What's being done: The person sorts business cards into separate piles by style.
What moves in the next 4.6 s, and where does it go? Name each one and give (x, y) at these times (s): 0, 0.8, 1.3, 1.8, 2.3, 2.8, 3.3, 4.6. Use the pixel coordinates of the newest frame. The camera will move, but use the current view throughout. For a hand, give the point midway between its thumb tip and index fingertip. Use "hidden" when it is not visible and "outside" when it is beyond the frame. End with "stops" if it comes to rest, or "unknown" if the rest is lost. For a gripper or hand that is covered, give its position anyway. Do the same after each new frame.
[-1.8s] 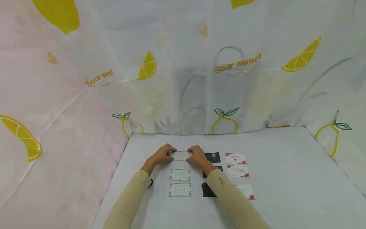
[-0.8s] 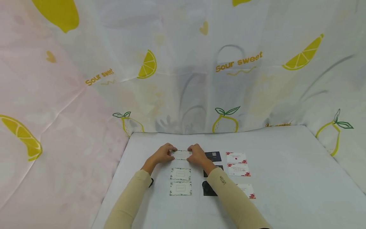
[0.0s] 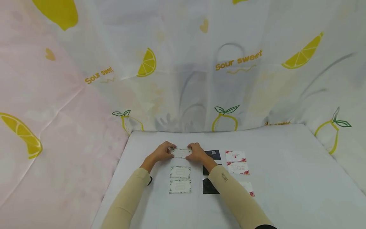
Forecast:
left hand: (171, 152) (172, 152) (173, 151) (170, 158) (166, 160) (169, 164) (172, 167) (173, 172)
right hand: (184, 153) (182, 152) (185, 150) (188, 158) (186, 162) (185, 163) (184, 166) (181, 172)

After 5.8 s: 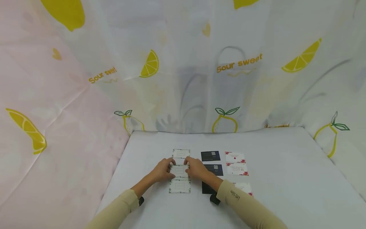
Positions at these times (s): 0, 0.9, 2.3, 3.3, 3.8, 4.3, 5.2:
white card with green floral border: (180, 171) (181, 163) (181, 152) stops
left hand: (172, 171) (171, 165) (173, 153) stops
right hand: (181, 169) (182, 162) (182, 154) (183, 154) stops

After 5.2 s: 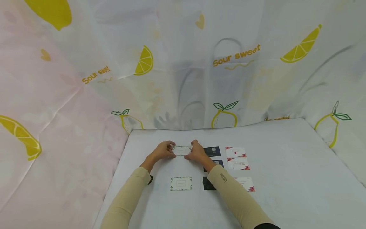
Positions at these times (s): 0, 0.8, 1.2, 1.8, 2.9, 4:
left hand: (172, 151) (176, 154) (175, 159) (173, 170) (173, 180) (174, 176)
right hand: (185, 150) (184, 155) (185, 159) (183, 172) (182, 185) (183, 173)

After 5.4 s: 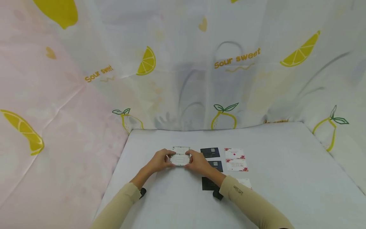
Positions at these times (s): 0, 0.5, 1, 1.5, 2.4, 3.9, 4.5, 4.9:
white card with green floral border: (180, 160) (180, 152) stops
left hand: (172, 160) (172, 154) stops
right hand: (182, 161) (181, 154) (181, 151) (182, 152) stops

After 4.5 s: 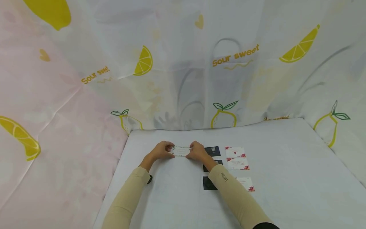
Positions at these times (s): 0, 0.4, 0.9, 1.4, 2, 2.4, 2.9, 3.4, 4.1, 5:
left hand: (171, 152) (171, 151) (172, 151) (178, 154) (192, 154) (200, 152) (204, 150) (203, 152) stops
right hand: (185, 152) (185, 152) (183, 154) (190, 159) (211, 152) (213, 149) (211, 150) stops

